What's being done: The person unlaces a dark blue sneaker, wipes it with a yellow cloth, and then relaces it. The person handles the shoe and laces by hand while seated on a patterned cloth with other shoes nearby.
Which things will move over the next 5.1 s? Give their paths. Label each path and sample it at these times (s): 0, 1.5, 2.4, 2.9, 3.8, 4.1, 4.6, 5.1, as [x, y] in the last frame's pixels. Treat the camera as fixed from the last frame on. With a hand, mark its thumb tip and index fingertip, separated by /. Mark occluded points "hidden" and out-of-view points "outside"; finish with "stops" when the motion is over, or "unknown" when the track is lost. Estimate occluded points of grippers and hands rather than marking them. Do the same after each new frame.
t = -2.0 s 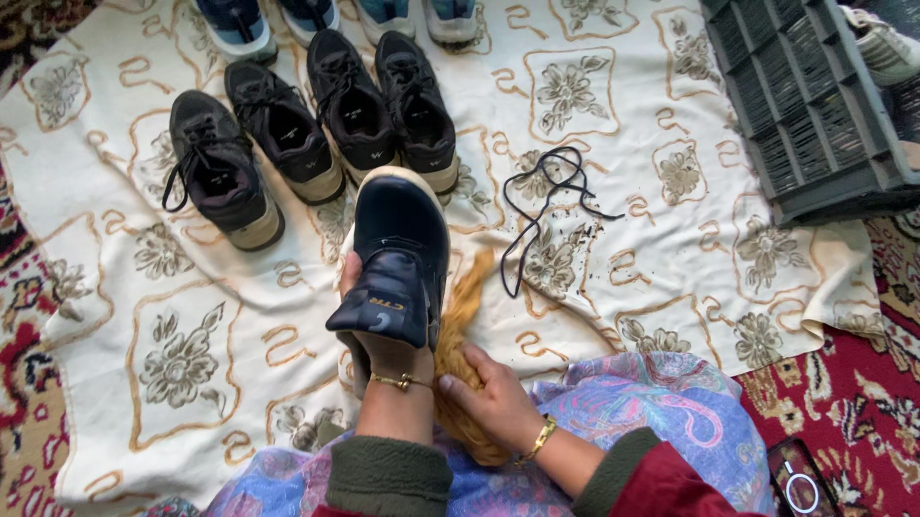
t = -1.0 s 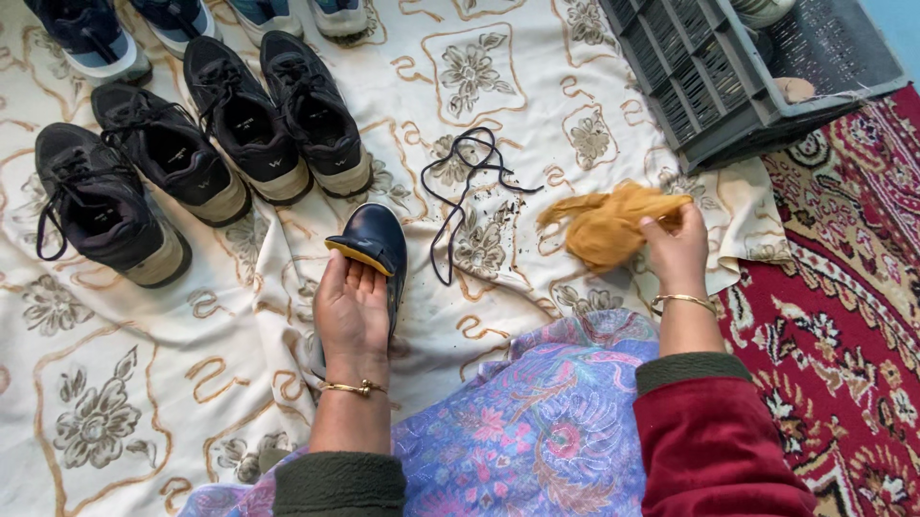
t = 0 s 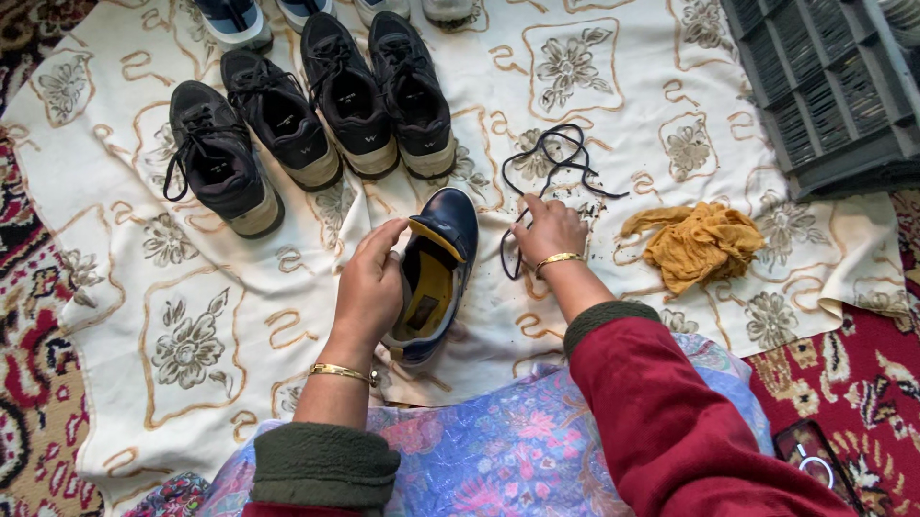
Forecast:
dark shoelace: [543, 184] [528, 195] [523, 198] [524, 202] [541, 229] [526, 225] [523, 230] [541, 241]
left hand: [392, 255]/[406, 220] [404, 272]/[394, 262] [388, 273]/[395, 261] [405, 274]/[405, 263] [429, 291]/[424, 275] [422, 310]/[417, 293] [406, 275]/[405, 265] [436, 279]/[420, 254]
right hand: [513, 229]/[528, 197] [419, 265]/[445, 223] [428, 278]/[432, 275] [442, 303]/[446, 263] [547, 303]/[539, 279] [514, 235]/[514, 240] [510, 210]/[515, 213] [451, 257]/[447, 216]

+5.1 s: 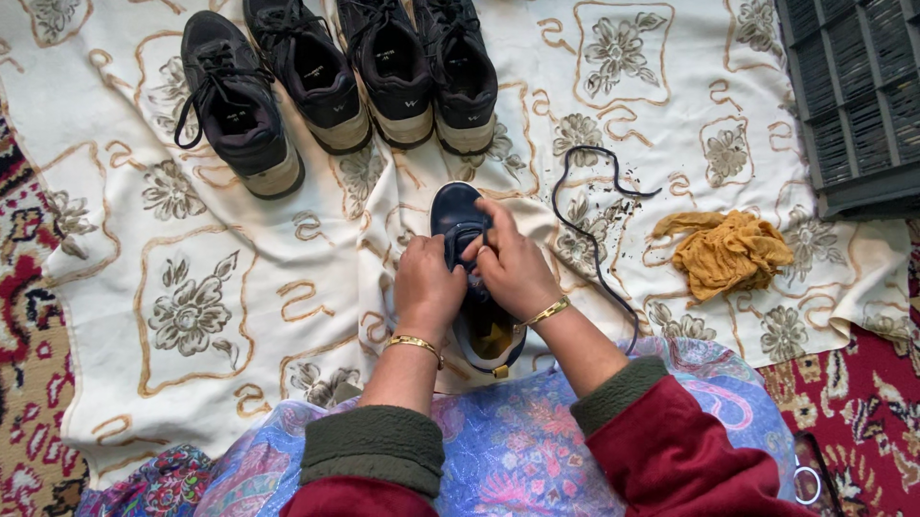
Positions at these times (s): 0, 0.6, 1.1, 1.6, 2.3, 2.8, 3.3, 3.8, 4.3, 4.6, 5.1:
left hand: [458, 267]/[443, 238] [459, 257]/[446, 251] [443, 251]/[443, 242] stops
right hand: [483, 248]/[483, 203] [473, 239]/[467, 229] [468, 244]/[467, 239] [462, 247]/[461, 238] [466, 245]/[459, 239] [467, 242]/[467, 222] [465, 251]/[458, 220] [466, 252]/[468, 215] [463, 251]/[466, 215] [464, 252]/[463, 216] [461, 252]/[469, 205]

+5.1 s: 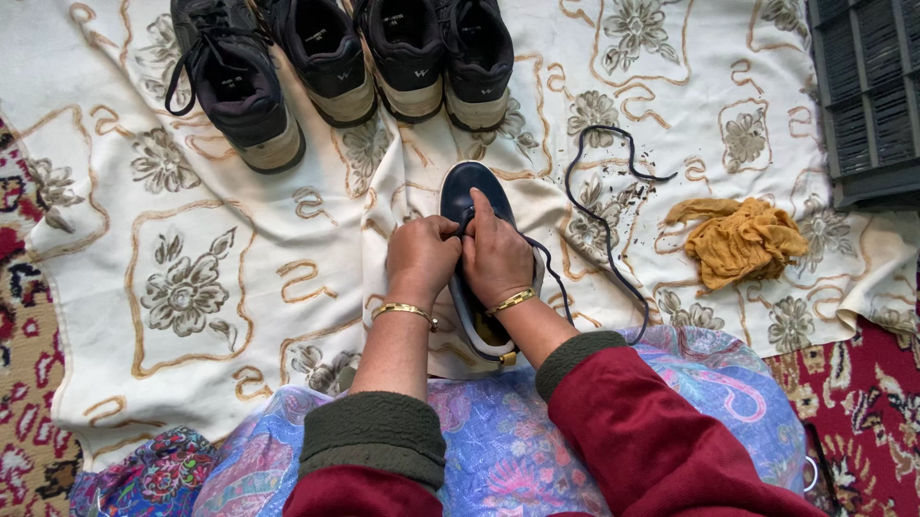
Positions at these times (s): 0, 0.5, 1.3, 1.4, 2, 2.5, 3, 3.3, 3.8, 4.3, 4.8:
dark blue sneaker: [483, 258] [481, 256] [482, 256] [482, 257] [482, 262] [476, 238] [469, 239] [523, 263] [557, 274] stops
dark shoelace: [604, 227] [598, 225] [602, 224] [603, 224] [602, 230] [606, 234] [595, 225] [532, 224] [463, 234] [577, 256] [552, 239]
left hand: [454, 239]/[454, 226] [462, 249]/[459, 240] [459, 247]/[453, 222] [457, 248]/[453, 225] [453, 220]/[448, 219] [426, 201]/[424, 201] [428, 205]/[423, 208] [308, 167]/[313, 169] [12, 215]/[29, 208] [338, 123]/[337, 133] [401, 116]/[401, 107]
right hand: [467, 236]/[477, 187] [472, 235]/[486, 185] [471, 232]/[478, 198] [470, 231]/[476, 196] [472, 243]/[473, 202] [508, 267]/[543, 280] [503, 234]/[520, 237] [562, 249]/[574, 249] [595, 265]/[608, 265] [613, 230]/[611, 259] [668, 189]/[666, 171]

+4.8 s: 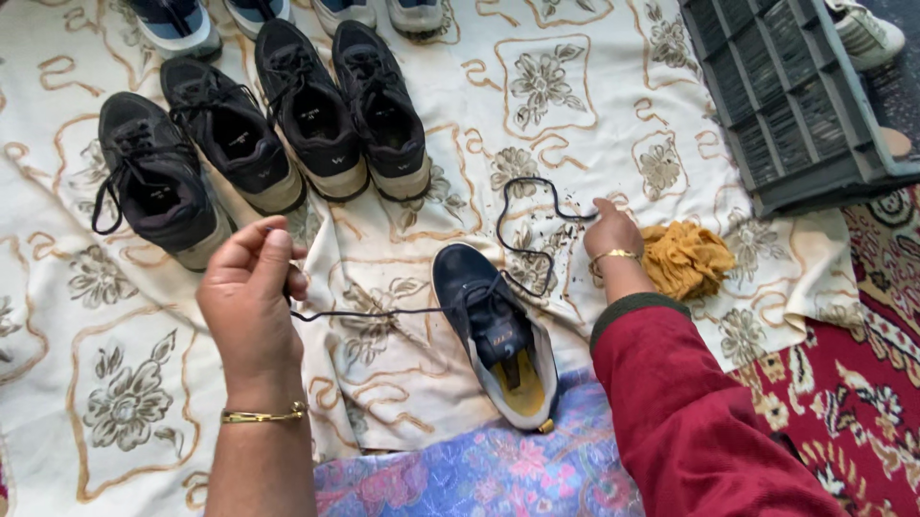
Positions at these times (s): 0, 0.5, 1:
dark shoelace: [482, 297] [482, 313] outside
left hand: [278, 233]/[280, 223] [266, 246]/[278, 238] outside
right hand: [600, 220]/[595, 204] [565, 221]/[559, 223] unknown

